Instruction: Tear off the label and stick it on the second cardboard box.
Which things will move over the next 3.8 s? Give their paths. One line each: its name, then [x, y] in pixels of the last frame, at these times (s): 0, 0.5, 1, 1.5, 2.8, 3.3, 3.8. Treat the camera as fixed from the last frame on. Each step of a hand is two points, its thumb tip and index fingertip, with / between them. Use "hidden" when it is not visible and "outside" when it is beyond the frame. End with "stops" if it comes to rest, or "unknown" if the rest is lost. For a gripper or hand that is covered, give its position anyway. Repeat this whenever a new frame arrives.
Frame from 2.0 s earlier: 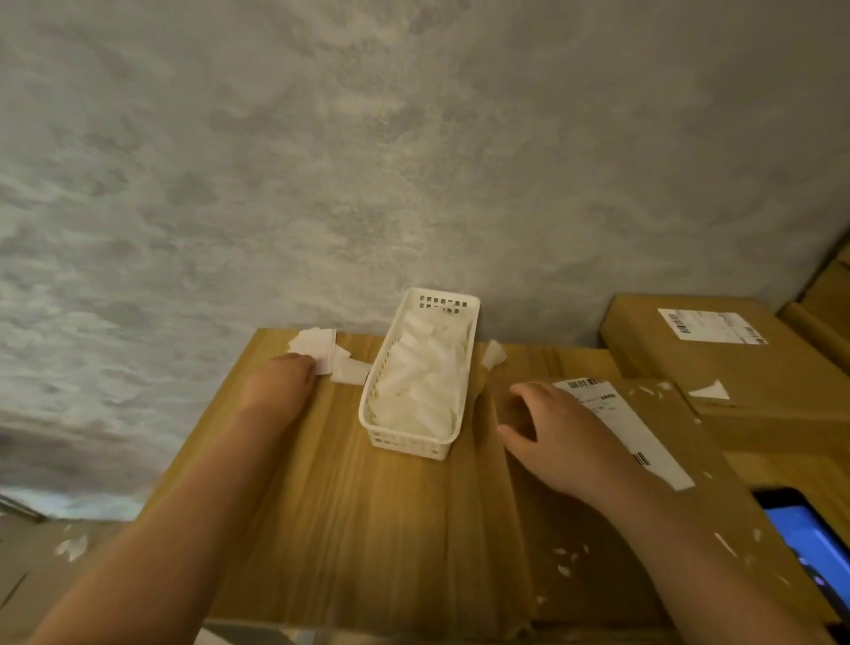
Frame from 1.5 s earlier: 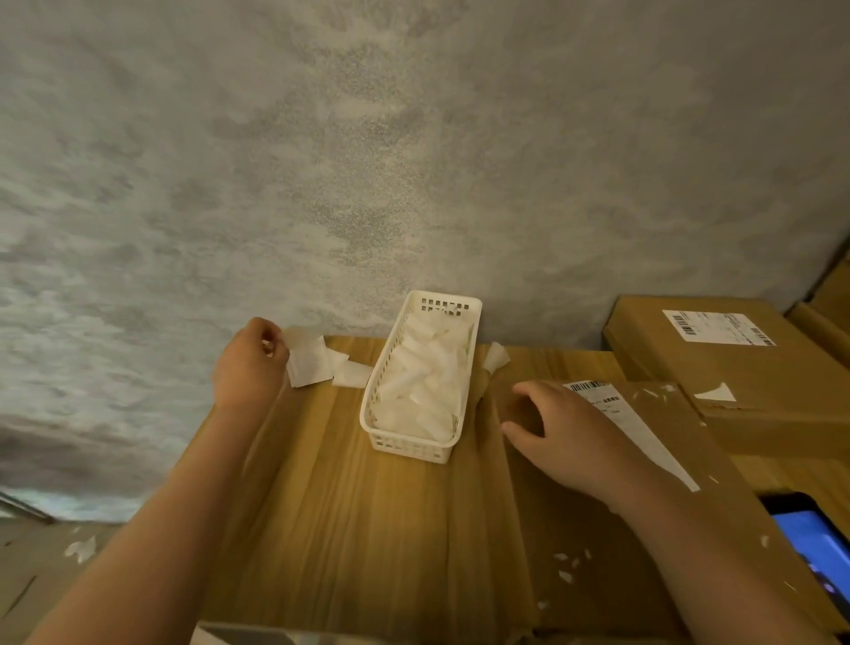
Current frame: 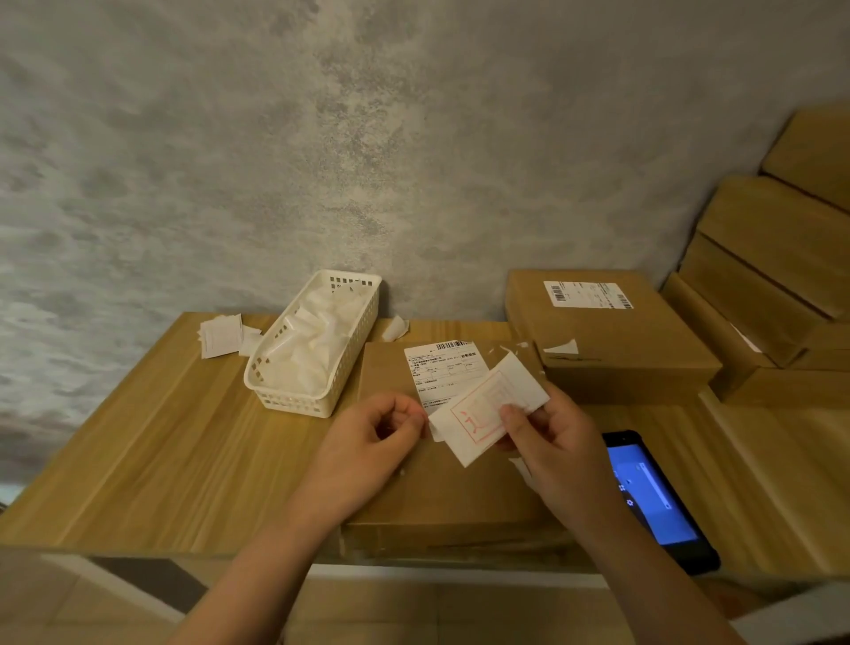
white sticker label with red stamp: [489, 408] [486, 407] [484, 413] [466, 399] [427, 402] [422, 360] [424, 364]
left hand: [418, 411]/[429, 422] [424, 412]/[434, 427] [425, 430]/[435, 438] [444, 426]/[451, 430] [426, 405]/[426, 420] [395, 407]/[400, 410] [396, 414]/[401, 418]
right hand: [500, 410]/[506, 385] [497, 409]/[500, 384] [494, 412]/[496, 393] [451, 431]/[452, 425] [442, 427]/[425, 399] [461, 425]/[452, 430] [457, 430]/[450, 429]

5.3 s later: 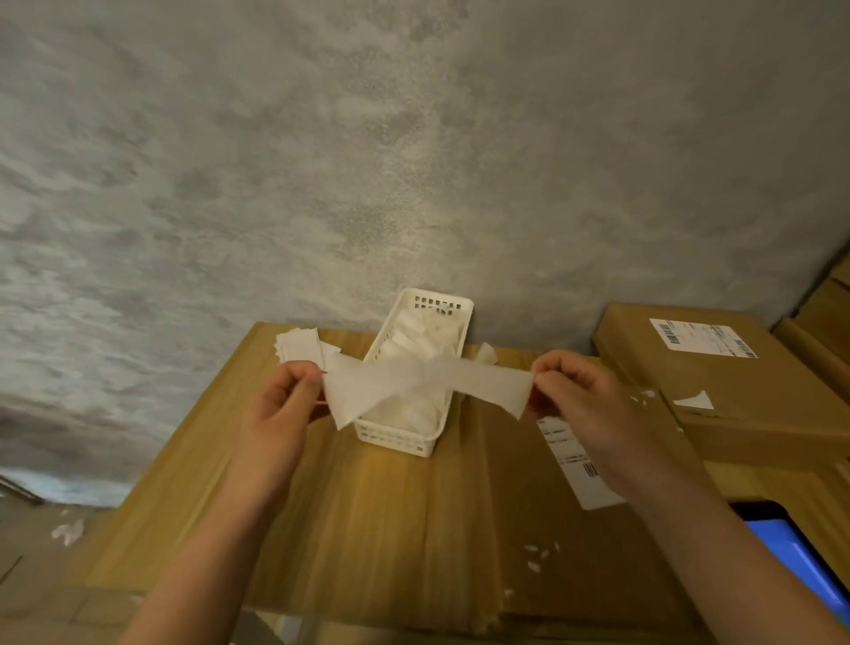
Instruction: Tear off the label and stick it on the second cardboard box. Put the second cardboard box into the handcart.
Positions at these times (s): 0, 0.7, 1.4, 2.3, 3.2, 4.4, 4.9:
cardboard box with large shipping label: [591, 499] [591, 499] [591, 499] [591, 499] [591, 499] [644, 520] outside
white sticker label with red stamp: [372, 383] [316, 400] [491, 466] [678, 588] [655, 578] [105, 586] [105, 586]
glossy label backing paper: [485, 383] [419, 307] hidden hidden hidden hidden hidden
left hand: [314, 373]/[334, 387] [289, 380]/[300, 391] [466, 449]/[470, 453] [650, 601]/[635, 587] [655, 639]/[615, 536] [481, 565]/[487, 528] unknown
right hand: [532, 377]/[524, 388] [425, 312]/[425, 305] [527, 392]/[498, 425] [690, 577]/[705, 540] [686, 611]/[681, 535] [835, 589]/[765, 564] unknown

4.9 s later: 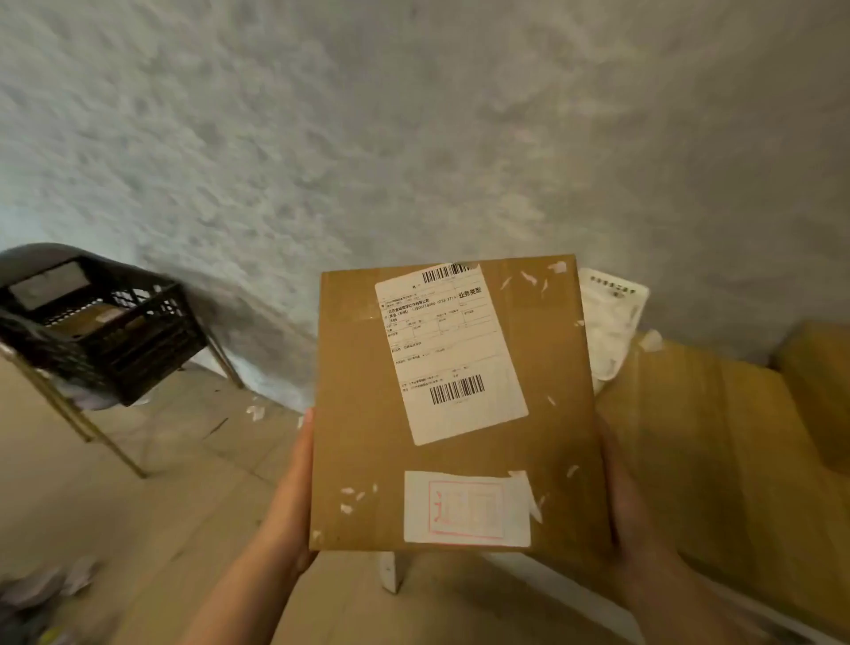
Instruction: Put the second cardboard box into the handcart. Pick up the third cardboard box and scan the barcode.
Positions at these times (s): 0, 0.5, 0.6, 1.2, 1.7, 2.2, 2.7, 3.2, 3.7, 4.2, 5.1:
cardboard box with large shipping label: [419, 430] [126, 401] [99, 388] [42, 309] [75, 282] [91, 299] [95, 322] [81, 308] [98, 305] [98, 305] hidden

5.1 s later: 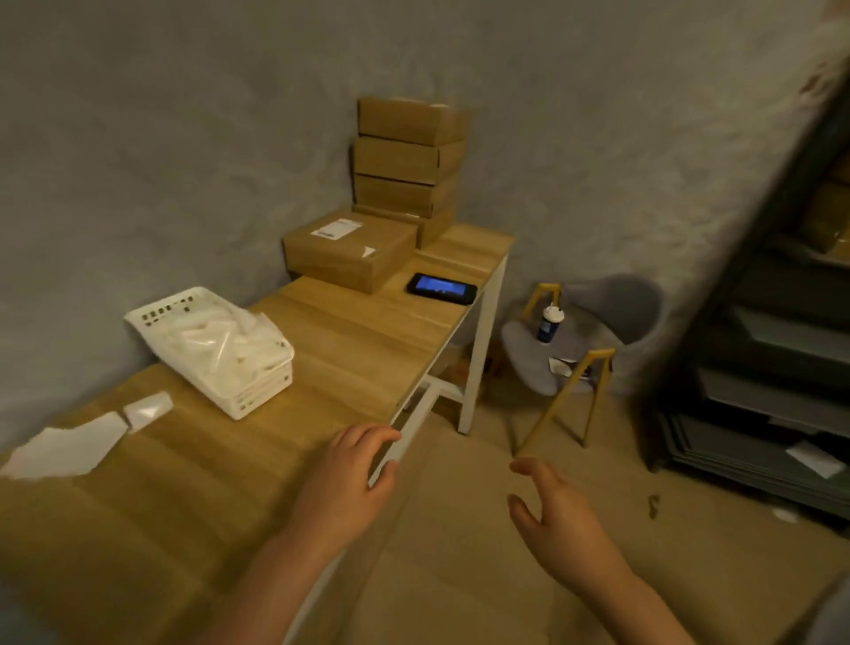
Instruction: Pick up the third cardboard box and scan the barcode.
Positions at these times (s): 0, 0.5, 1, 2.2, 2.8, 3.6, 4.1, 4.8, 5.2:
cardboard box with shipping label and torn sticker scrap: [351, 246] [351, 246] [351, 246] [338, 269] [353, 299] [365, 284] [370, 278] stops
black handheld barcode scanner: [442, 287] [442, 287] [442, 287] [442, 287] [442, 287] [442, 287] [445, 289] [433, 255] [438, 262]
left hand: [395, 457]/[403, 426] [423, 326]/[427, 305] [373, 269]/[351, 259] [374, 275]/[336, 283] [354, 302]/[329, 293] [329, 314]/[314, 317] [328, 316]/[314, 317] [333, 313]/[318, 314] [329, 323]/[321, 314]
right hand: [506, 494]/[506, 462] [521, 328]/[516, 312] [458, 256]/[453, 245] [393, 216]/[382, 222] [348, 241]/[336, 251] [417, 271]/[412, 267] [441, 301]/[434, 287] [424, 268]/[415, 260] [430, 278]/[418, 271]

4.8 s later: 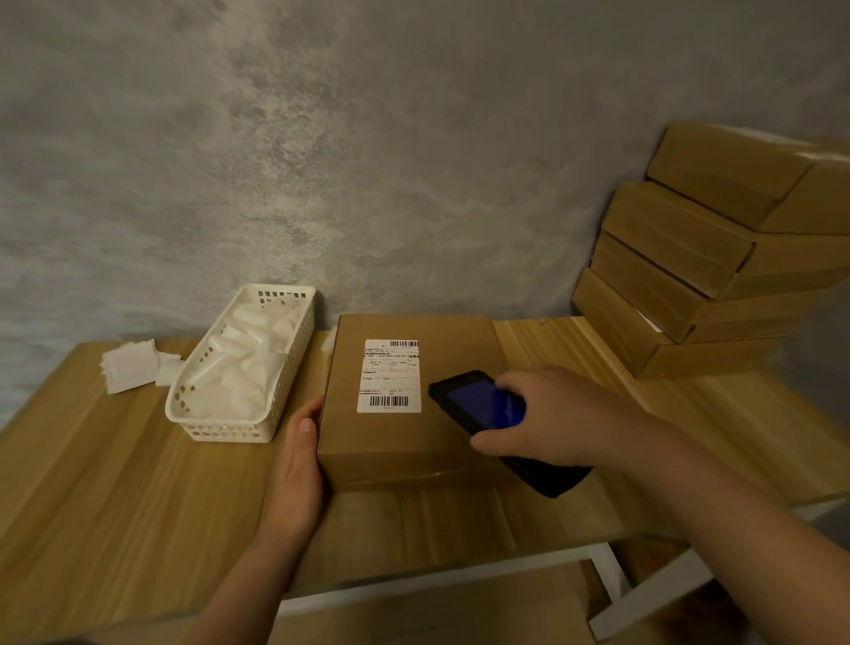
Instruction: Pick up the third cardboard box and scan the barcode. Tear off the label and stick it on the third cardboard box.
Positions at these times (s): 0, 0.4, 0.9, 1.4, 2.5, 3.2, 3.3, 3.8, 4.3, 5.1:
black handheld barcode scanner: [507, 432] [493, 455] [500, 457] [576, 432] [573, 439] stops
white sticker label with red stamp: hidden hidden hidden hidden [129, 363] [129, 363] [129, 363] [126, 364] [116, 370] [412, 411]
left hand: [304, 409]/[327, 391] [305, 415]/[329, 394] [306, 412]/[329, 394] [306, 416]/[332, 396] [243, 409]/[247, 383] [128, 383]/[130, 381] [129, 376]/[129, 384] [128, 373]/[122, 385] [84, 372]/[86, 375] [380, 424]/[384, 399]
right hand: [465, 443]/[493, 413] [445, 471]/[473, 436] [453, 474]/[478, 434] [541, 437]/[576, 418] [440, 342]/[447, 323] [302, 367]/[307, 357] [303, 366]/[308, 355] [305, 367]/[308, 359] [309, 369]/[305, 359] [427, 395]/[419, 376]

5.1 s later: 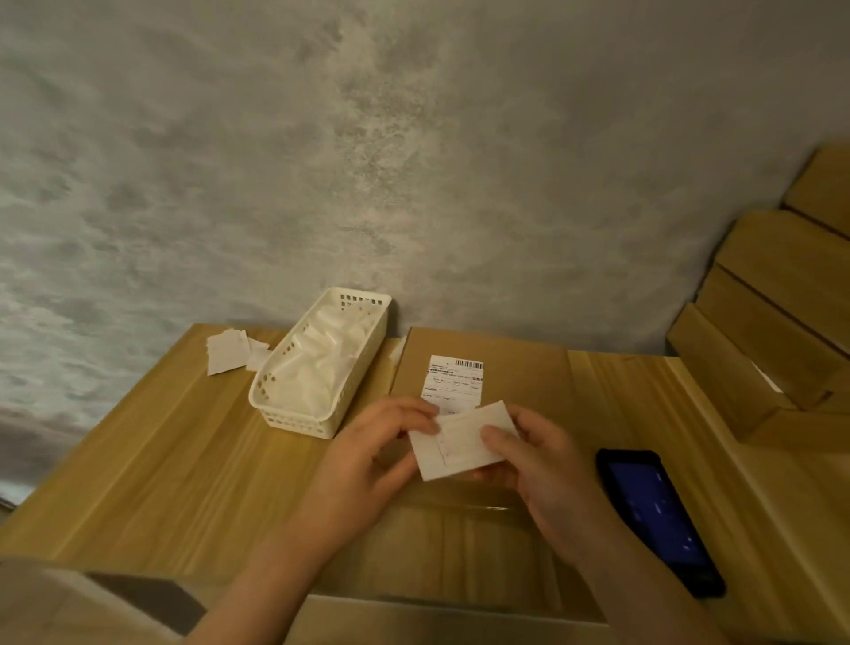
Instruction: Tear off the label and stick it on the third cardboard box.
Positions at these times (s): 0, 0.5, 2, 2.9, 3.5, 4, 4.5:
white sticker label with red stamp: [464, 440] [521, 429] [443, 410] [468, 348] [480, 356] [479, 382] [529, 378]
glossy label backing paper: hidden hidden [393, 412] [350, 294] [360, 299] [369, 303] [369, 303]
left hand: [429, 449]/[436, 424] [463, 451]/[474, 468] [366, 427]/[376, 431] [337, 296]/[332, 301] [367, 300]/[368, 309] [470, 375]/[476, 396] [496, 364]/[502, 386]
right hand: [481, 426]/[476, 405] [542, 423]/[546, 409] [463, 399]/[457, 410] [492, 342]/[480, 351] [504, 349]/[494, 360] [470, 401]/[471, 401] [574, 379]/[568, 390]

